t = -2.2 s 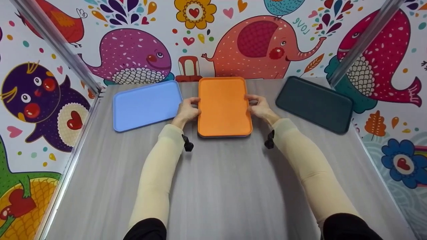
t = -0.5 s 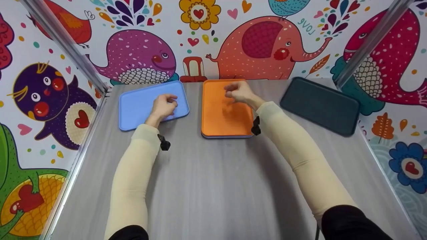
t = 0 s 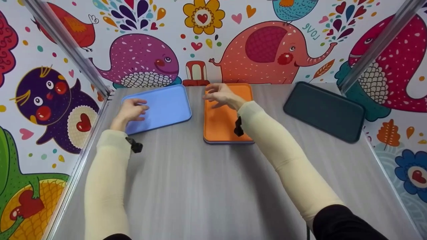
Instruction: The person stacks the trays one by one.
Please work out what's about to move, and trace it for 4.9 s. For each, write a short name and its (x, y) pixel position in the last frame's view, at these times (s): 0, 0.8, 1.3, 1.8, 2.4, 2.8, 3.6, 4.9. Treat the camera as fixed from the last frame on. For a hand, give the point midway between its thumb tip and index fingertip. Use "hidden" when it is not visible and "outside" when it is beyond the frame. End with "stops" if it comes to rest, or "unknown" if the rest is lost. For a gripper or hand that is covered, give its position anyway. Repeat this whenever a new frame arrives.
light blue tray: (156, 109) (155, 108) (156, 109) (155, 109) (156, 105) (160, 105) (176, 103) (193, 101)
left hand: (147, 108) (126, 116) (123, 116) (121, 118) (121, 115) (124, 113) (140, 114) (160, 117)
right hand: (204, 97) (187, 103) (183, 107) (187, 108) (190, 103) (195, 102) (214, 101) (210, 115)

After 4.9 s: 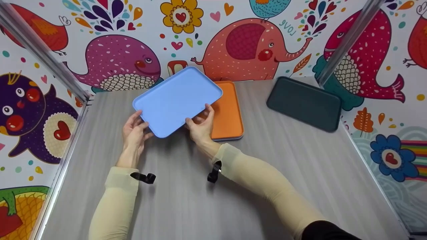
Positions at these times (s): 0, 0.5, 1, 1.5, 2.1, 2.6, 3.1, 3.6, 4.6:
light blue tray: (177, 101) (180, 99) (183, 100) (180, 107) (184, 110) (192, 105) (208, 102) (215, 106) (215, 109)
left hand: (144, 119) (148, 119) (139, 113) (146, 103) (156, 111) (165, 108) (181, 108) (189, 112) (191, 115)
right hand: (195, 114) (199, 113) (207, 112) (208, 112) (212, 109) (220, 102) (232, 99) (238, 104) (238, 106)

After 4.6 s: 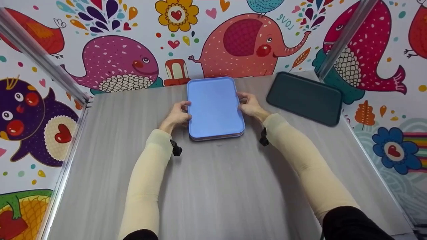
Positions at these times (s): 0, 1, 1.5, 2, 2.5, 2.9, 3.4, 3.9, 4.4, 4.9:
dark green tray: (305, 99) (305, 99) (305, 99) (305, 99) (303, 98) (304, 97) (304, 96) (303, 93) (295, 92) (296, 93)
left hand: (191, 113) (203, 99) (238, 93) (260, 98) (265, 106) (269, 102) (268, 99) (270, 90) (263, 86) (260, 91)
right hand: (238, 103) (245, 101) (282, 95) unknown

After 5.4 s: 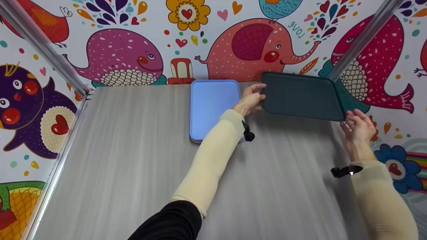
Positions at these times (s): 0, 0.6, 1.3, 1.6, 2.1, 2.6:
dark green tray: (301, 96) (300, 96) (303, 96) (304, 96) (288, 102) (279, 109)
left hand: (265, 94) (266, 98) (269, 99) (268, 95) (258, 85) (255, 92)

